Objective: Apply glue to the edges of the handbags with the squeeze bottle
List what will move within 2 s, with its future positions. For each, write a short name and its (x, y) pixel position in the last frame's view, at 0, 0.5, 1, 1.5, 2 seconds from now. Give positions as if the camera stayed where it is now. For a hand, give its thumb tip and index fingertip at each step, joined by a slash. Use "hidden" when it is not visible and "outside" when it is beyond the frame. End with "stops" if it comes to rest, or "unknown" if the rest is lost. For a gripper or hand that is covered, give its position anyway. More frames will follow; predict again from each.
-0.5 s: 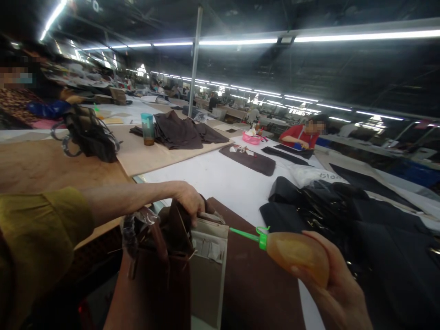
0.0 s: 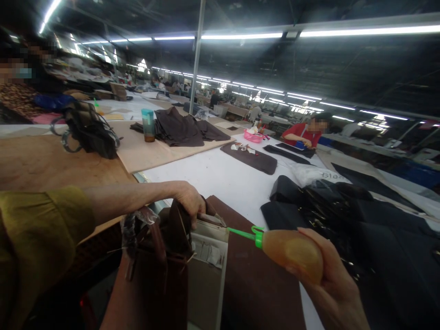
amber glue squeeze bottle with green nozzle: (291, 252) (295, 255) (291, 261) (284, 265) (290, 260)
right hand: (292, 258)/(300, 233) (292, 263)/(302, 236) (290, 268)/(298, 241) (284, 271)/(290, 245) (287, 263)/(295, 241)

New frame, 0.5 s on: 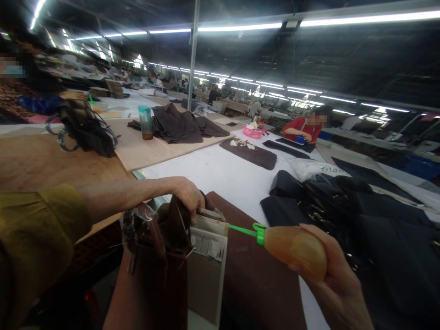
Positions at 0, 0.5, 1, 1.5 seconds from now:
amber glue squeeze bottle with green nozzle: (293, 248) (290, 254) (282, 258) (288, 253)
right hand: (290, 256)/(300, 229) (289, 260)/(296, 235) (283, 264)/(288, 239) (286, 256)/(293, 234)

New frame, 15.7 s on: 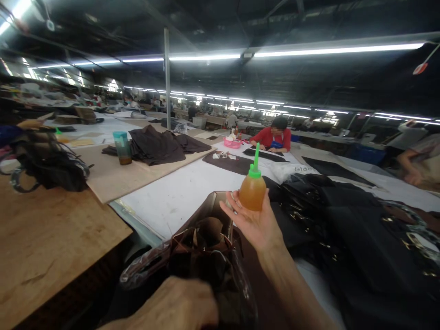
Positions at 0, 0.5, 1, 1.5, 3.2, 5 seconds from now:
amber glue squeeze bottle with green nozzle: (252, 191) (272, 196) (275, 207) (246, 204) (276, 203) (317, 234)
brown leather handbag: hidden (224, 269) (228, 274) (223, 262) (230, 251) (218, 236)
right hand: (262, 188)/(247, 189) (281, 192)/(265, 191) (288, 201)/(266, 200) (255, 191)/(236, 197) (288, 192)/(267, 197) (338, 225)/(301, 224)

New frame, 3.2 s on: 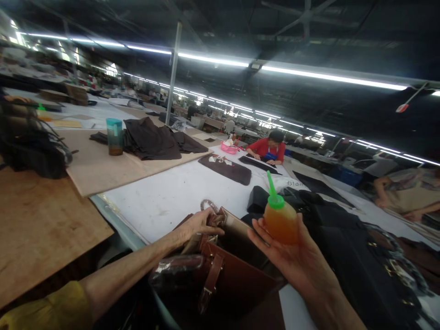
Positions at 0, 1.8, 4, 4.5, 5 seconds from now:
amber glue squeeze bottle with green nozzle: (281, 221) (325, 261) (296, 295) (304, 271) (284, 253)
brown leather handbag: (223, 266) (218, 252) (166, 301) (178, 268) (185, 256)
left hand: (218, 229)/(213, 221) (246, 195)/(249, 192) (215, 248)/(216, 246) (222, 222)/(224, 222) (218, 219)/(222, 219)
right hand: (296, 211)/(271, 212) (346, 254)/(309, 249) (296, 304)/(305, 273) (304, 281)/(315, 256) (284, 259)/(295, 238)

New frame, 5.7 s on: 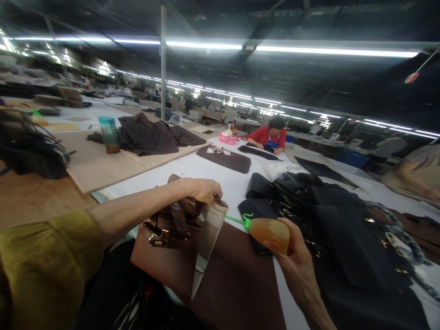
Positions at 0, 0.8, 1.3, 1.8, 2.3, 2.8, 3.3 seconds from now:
amber glue squeeze bottle with green nozzle: (268, 234) (267, 238) (263, 251) (254, 261) (250, 272) (253, 271) (254, 254)
right hand: (267, 238)/(279, 220) (267, 244)/(278, 225) (261, 258)/(271, 236) (255, 268)/(263, 246) (251, 280)/(257, 256) (255, 274)/(261, 254) (254, 257)/(261, 241)

